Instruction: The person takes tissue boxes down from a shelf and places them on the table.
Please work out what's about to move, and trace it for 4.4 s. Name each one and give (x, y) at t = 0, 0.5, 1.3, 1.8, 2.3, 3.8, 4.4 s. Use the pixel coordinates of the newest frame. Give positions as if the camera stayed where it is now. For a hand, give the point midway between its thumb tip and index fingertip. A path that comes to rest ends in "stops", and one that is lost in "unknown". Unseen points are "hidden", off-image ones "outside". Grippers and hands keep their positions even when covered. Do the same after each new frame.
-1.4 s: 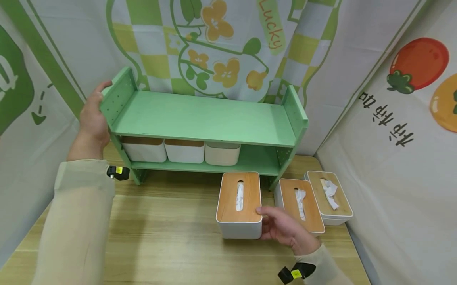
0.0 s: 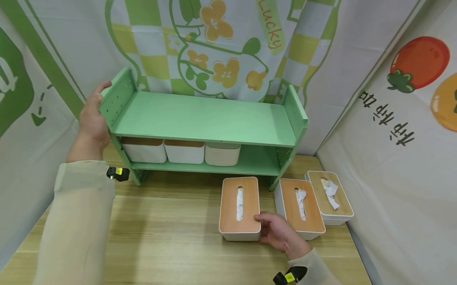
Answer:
white tissue box with wooden lid: (240, 207) (244, 207) (243, 207) (248, 208) (255, 207) (262, 207) (264, 207)
right hand: (248, 214) (251, 212) (225, 213) (228, 217) (234, 218) (247, 209) (288, 158)

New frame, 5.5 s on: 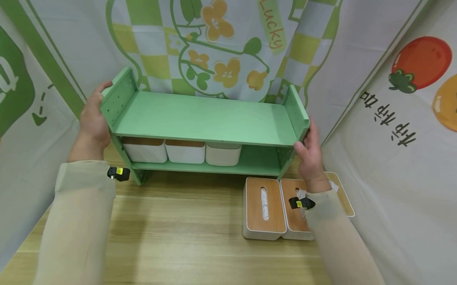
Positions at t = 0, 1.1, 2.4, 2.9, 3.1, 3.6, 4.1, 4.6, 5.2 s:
cream tissue box with rounded corners: (223, 153) (223, 153) (223, 153) (224, 154) (224, 154) (224, 153) (226, 155) (226, 157) (227, 161)
left hand: (104, 89) (101, 88) (196, 160) (231, 159) (234, 159) (237, 157) (239, 157) (237, 158) (241, 163)
right hand: (295, 127) (295, 105) stops

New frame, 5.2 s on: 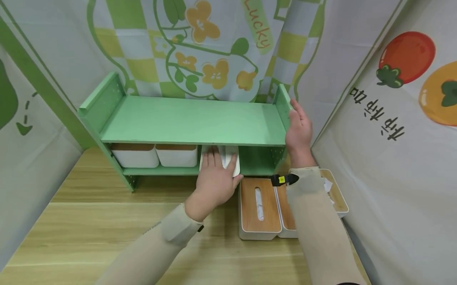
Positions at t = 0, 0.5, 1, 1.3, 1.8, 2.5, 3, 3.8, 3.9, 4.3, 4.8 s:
cream tissue box with rounded corners: (219, 163) (219, 166) (219, 167) (219, 166) (219, 168) (218, 170) (218, 172) (213, 190) (210, 192) (197, 204) (183, 210)
left hand: (233, 164) (226, 165) (197, 160) (197, 169) (198, 171) (200, 169) (201, 173) (195, 196) (192, 199) (179, 210) (167, 215)

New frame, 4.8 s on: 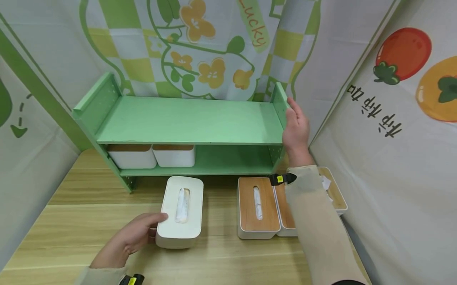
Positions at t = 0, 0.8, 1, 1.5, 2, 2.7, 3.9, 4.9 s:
cream tissue box with rounded corners: (181, 211) (175, 210) (172, 210) (173, 210) (188, 208) (212, 208) (222, 208) (221, 209)
left hand: (165, 216) (160, 215) (156, 212) (155, 206) (171, 203) (192, 204) (203, 205) (184, 166)

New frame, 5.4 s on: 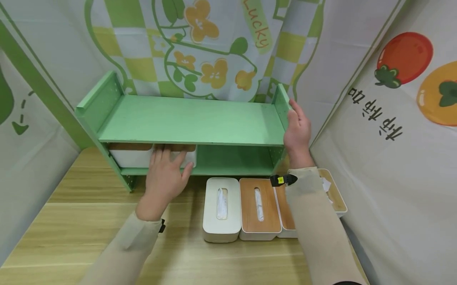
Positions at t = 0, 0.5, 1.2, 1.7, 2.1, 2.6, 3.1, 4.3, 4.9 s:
white tissue box with wooden lid: (175, 155) (176, 158) (177, 160) (178, 162) (178, 164) (178, 165) (177, 166) (175, 169) (176, 172)
left hand: (184, 157) (187, 155) (193, 158) (194, 159) (193, 160) (185, 157) (148, 168) (155, 168) (158, 169)

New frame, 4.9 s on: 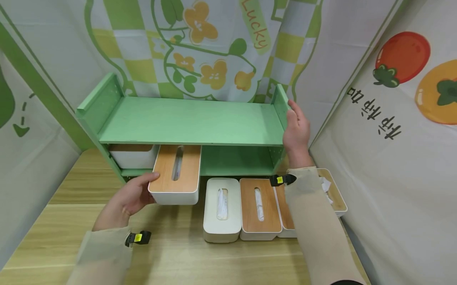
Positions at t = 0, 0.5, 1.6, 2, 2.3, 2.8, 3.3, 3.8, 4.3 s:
white tissue box with wooden lid: (176, 173) (174, 178) (156, 218) (156, 218) (155, 217) (149, 216) (151, 215) (166, 210) (175, 208)
left hand: (158, 170) (156, 181) (138, 223) (139, 224) (137, 223) (130, 218) (130, 216) (146, 211) (155, 209)

